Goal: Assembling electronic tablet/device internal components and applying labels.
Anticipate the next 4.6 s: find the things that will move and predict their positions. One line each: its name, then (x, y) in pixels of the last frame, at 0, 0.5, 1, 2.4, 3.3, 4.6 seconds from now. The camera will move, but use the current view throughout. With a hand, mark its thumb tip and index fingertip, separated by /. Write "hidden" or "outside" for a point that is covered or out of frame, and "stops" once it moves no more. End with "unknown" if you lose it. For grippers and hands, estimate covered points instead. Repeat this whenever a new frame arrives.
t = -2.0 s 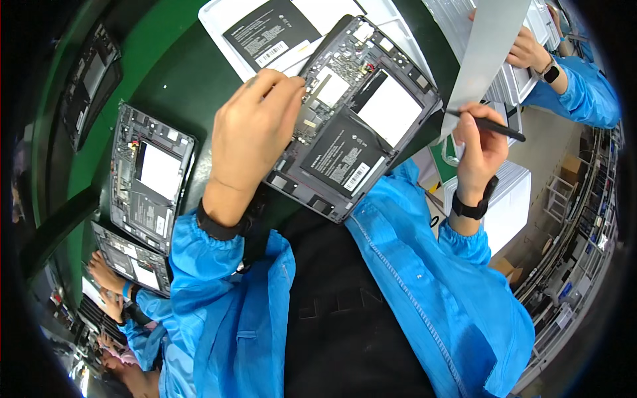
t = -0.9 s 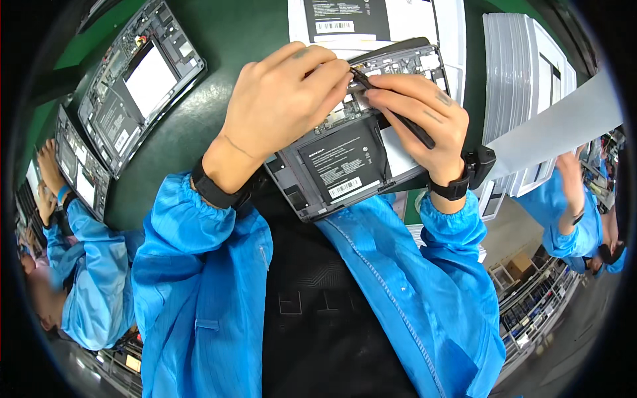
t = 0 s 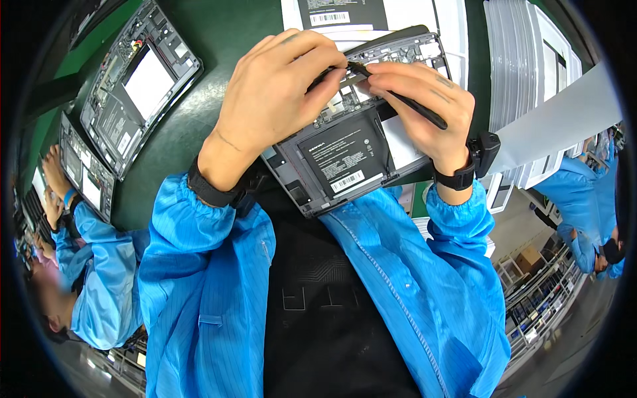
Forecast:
left hand: (331, 72)/(334, 61) (332, 72)/(337, 60) (332, 73)/(339, 63) (330, 93)/(353, 69) (330, 92)/(350, 68) (329, 91)/(344, 67)
right hand: (383, 92)/(372, 77) (384, 92)/(373, 76) (388, 93)/(373, 77) (392, 102)/(378, 85) (389, 103)/(376, 84) (386, 94)/(375, 77)

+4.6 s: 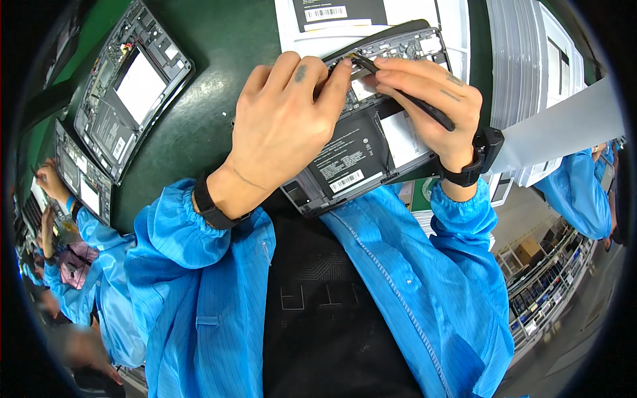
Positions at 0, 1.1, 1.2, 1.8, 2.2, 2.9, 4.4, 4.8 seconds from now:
open tablet chassis with battery: (355, 121) (357, 121) (356, 121) (354, 122) (352, 122) (346, 122) outside outside
open tablet chassis with battery: (130, 92) (130, 92) (130, 92) (130, 92) (130, 92) (130, 92) (155, 83) (329, 108)
black tweezers: (407, 95) (419, 77) (416, 77) (409, 80) (405, 81) (417, 69) (270, 51) (487, 153)
left hand: (329, 89)/(344, 64) (328, 90)/(345, 64) (328, 90)/(345, 64) (326, 99)/(338, 72) (326, 92)/(342, 68) (283, 160)/(282, 145) (123, 87)/(120, 90) (260, 59)/(245, 67)
right hand: (388, 92)/(377, 76) (386, 74)/(385, 58) (386, 72)/(385, 57) (379, 80)/(377, 62) (374, 80)/(372, 62) (389, 69)/(391, 54) (259, 53)/(253, 69) (493, 147)/(471, 139)

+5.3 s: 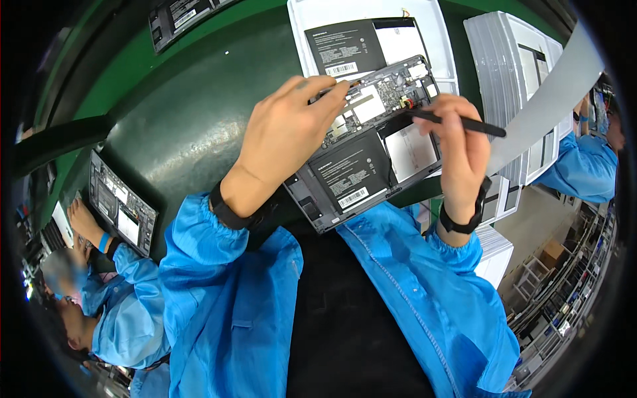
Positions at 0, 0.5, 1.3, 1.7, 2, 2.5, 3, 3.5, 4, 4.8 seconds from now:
open tablet chassis with battery: (363, 142) (380, 136) (387, 142) (389, 143) (389, 143) (391, 143) (390, 144) (390, 144) (388, 144) (379, 145)
black tweezers: (456, 121) (409, 123) (414, 147) (416, 146) (416, 146) (419, 145) (416, 147) (417, 147) (418, 142) (485, 159)
left hand: (334, 109)/(340, 88) (328, 134)/(352, 117) (329, 144)/(359, 121) (333, 145)/(362, 121) (333, 144)/(361, 121) (335, 145)/(364, 121) (332, 144)/(362, 120) (330, 143)/(360, 121) (329, 144)/(359, 121) (327, 113)/(337, 102)
right hand: (445, 116)/(434, 110) (381, 125)/(387, 106) (386, 142)/(396, 128) (391, 139)/(401, 125) (391, 141)/(399, 126) (392, 139)/(401, 125) (392, 140)/(399, 127) (391, 140)/(399, 127) (392, 135)/(398, 124) (474, 150)/(475, 145)

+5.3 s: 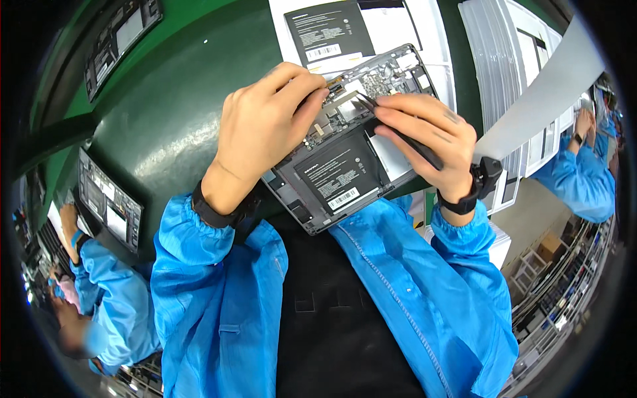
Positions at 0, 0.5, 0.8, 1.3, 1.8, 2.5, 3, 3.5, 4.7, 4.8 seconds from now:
black tweezers: (400, 131) (385, 119) (387, 112) (383, 111) (387, 113) (387, 127) (390, 103) (391, 103) (394, 97) (394, 98)
left hand: (316, 94)/(316, 85) (317, 92)/(317, 83) (315, 94)/(316, 82) (318, 95)/(319, 84) (316, 107)/(322, 91) (314, 115)/(333, 92) (319, 115)/(330, 89) (323, 116)/(332, 92) (327, 129)/(333, 95) (327, 129)/(333, 94)
right hand: (386, 132)/(382, 111) (365, 116)/(351, 98) (366, 112)/(353, 96) (365, 112)/(352, 96) (373, 112)/(359, 96) (382, 118)/(359, 105) (369, 108)/(360, 90) (368, 105)/(359, 88) (368, 101)/(365, 83) (368, 101)/(365, 84)

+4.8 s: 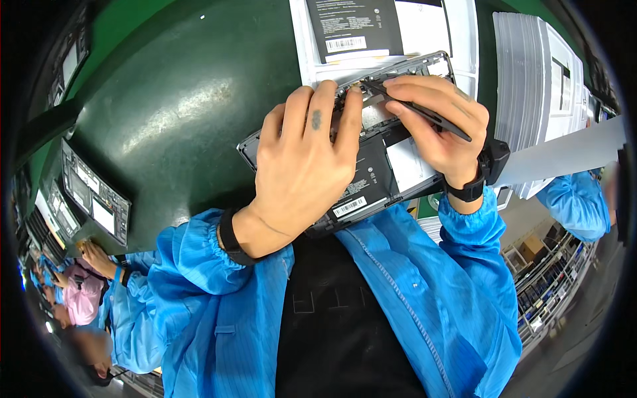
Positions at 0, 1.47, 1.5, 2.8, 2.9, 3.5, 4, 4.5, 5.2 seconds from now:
open tablet chassis with battery: (358, 144) (362, 149) (362, 149) (352, 152) (332, 100) outside hidden hidden hidden
black tweezers: (422, 109) (422, 105) (422, 105) (480, 134) (494, 141) (455, 125) (394, 110) (477, 164) (493, 121)
left hand: (339, 128)/(352, 93) (345, 125)/(357, 90) (345, 124)/(357, 90) (289, 165)/(266, 125) (245, 100)/(247, 70) (147, 3)/(138, 1) (261, 119)/(236, 78) (340, 79)/(343, 28) (318, 91)/(330, 57)
right hand: (392, 107)/(393, 89) (390, 103)/(392, 85) (390, 103)/(391, 85) (455, 126)/(462, 111) (470, 128)/(479, 114) (434, 125)/(440, 105) (372, 114)/(372, 100) (460, 164)/(446, 160) (487, 125)/(496, 116)

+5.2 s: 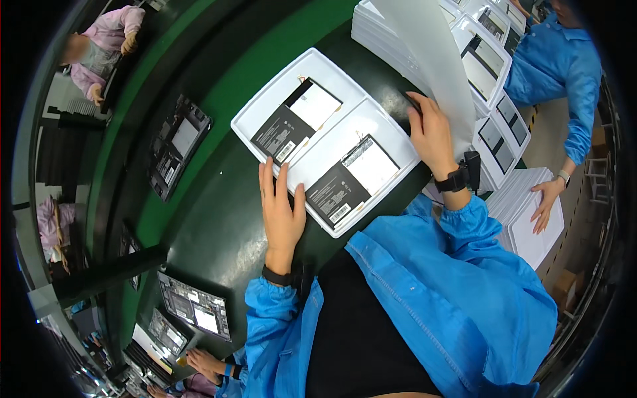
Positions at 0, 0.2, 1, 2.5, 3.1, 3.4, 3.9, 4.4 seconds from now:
black tweezers: (413, 102) (445, 107) (502, 61) hidden hidden hidden hidden hidden
white plastic tray of unlabeled silver batteries: (458, 45) (458, 45) (452, 19) (330, 129) (338, 130) stops
long backing strip of black labels: (433, 60) (433, 60) (433, 60) (433, 60) outside (340, 5) outside (337, 49)
left hand: (296, 186)/(287, 165) (296, 187)/(289, 169) (319, 184)/(316, 169) (299, 150)/(267, 137) (304, 136)/(269, 112) unknown
right hand: (411, 110)/(411, 97) (427, 97)/(438, 95) (477, 55)/(483, 58) (450, 79)/(464, 58) (444, 126)/(449, 130) (450, 165)/(455, 169) (456, 190)/(463, 193) (457, 184)/(463, 177)

